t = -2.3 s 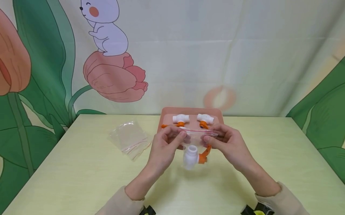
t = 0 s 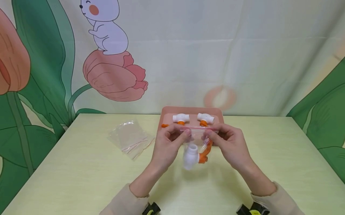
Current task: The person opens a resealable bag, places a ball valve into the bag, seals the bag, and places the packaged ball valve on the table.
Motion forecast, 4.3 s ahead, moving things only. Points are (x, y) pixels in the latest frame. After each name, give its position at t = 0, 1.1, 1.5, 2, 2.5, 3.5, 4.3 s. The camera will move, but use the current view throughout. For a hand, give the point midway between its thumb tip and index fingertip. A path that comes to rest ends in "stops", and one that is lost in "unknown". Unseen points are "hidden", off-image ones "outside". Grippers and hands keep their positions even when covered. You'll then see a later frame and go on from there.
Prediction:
clear zip bag containing a ball valve: (196, 150) (197, 154) (196, 154) (196, 154) (198, 155) (193, 158) (193, 144)
left hand: (186, 129) (188, 133) (190, 134) (192, 137) (190, 139) (182, 140) (176, 133)
right hand: (199, 130) (195, 133) (193, 135) (193, 139) (198, 143) (200, 138) (193, 141)

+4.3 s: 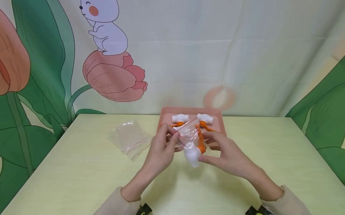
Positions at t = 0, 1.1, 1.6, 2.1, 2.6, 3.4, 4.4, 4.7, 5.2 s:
clear zip bag containing a ball valve: (192, 145) (201, 143) (210, 141) (222, 140) (235, 141) (248, 140) (260, 134) (259, 134) (261, 137)
left hand: (175, 133) (184, 136) (186, 141) (184, 147) (182, 151) (177, 156) (167, 148) (162, 144) (150, 137)
right hand: (192, 141) (196, 142) (205, 141) (217, 140) (229, 142) (242, 143) (249, 134) (248, 132) (238, 135)

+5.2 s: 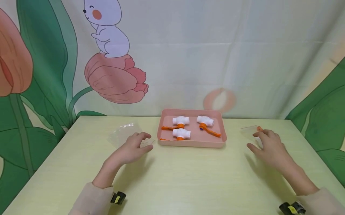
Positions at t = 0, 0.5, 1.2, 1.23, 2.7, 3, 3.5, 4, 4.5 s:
clear zip bag with red seal: (129, 134) (130, 137) (136, 144) (136, 145) (140, 149) (140, 149) (143, 152) (155, 157) (169, 161)
left hand: (150, 138) (145, 142) (148, 147) (147, 147) (147, 147) (148, 148) (151, 151) (160, 154) (173, 157)
right hand: (238, 137) (228, 143) (225, 147) (225, 147) (223, 150) (222, 150) (217, 150) (210, 155) (198, 160)

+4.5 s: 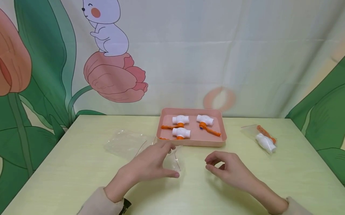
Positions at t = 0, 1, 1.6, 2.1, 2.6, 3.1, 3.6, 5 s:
clear zip bag with red seal: (168, 161) (184, 171) (188, 169) (186, 167) (187, 166) (186, 167) (188, 166) (186, 163)
left hand: (173, 156) (185, 163) (183, 161) (180, 160) (182, 161) (180, 162) (176, 162) (180, 156)
right hand: (198, 159) (189, 158) (193, 156) (192, 159) (188, 160) (188, 162) (190, 159) (187, 156)

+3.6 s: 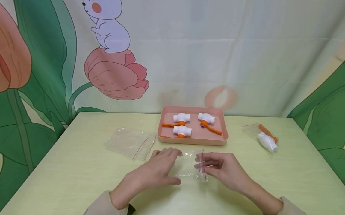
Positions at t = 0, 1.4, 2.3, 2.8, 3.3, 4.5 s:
clear zip bag with red seal: (189, 165) (187, 161) (184, 160) (184, 162) (185, 163) (184, 165)
left hand: (177, 160) (181, 155) (176, 154) (177, 156) stops
right hand: (191, 157) (188, 155) (196, 140) (190, 133) (186, 129) (183, 128)

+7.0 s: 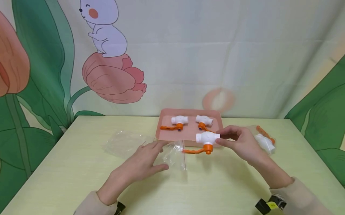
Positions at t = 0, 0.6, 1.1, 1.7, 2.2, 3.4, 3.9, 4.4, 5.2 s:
white ball valve with orange handle: (208, 140) (201, 145) (201, 147) (198, 146) (195, 149) (189, 151) stops
left hand: (167, 148) (170, 148) (170, 147) (172, 147) (176, 149) stops
right hand: (207, 134) (201, 138) (201, 139) (200, 139) (197, 142) (191, 144) stops

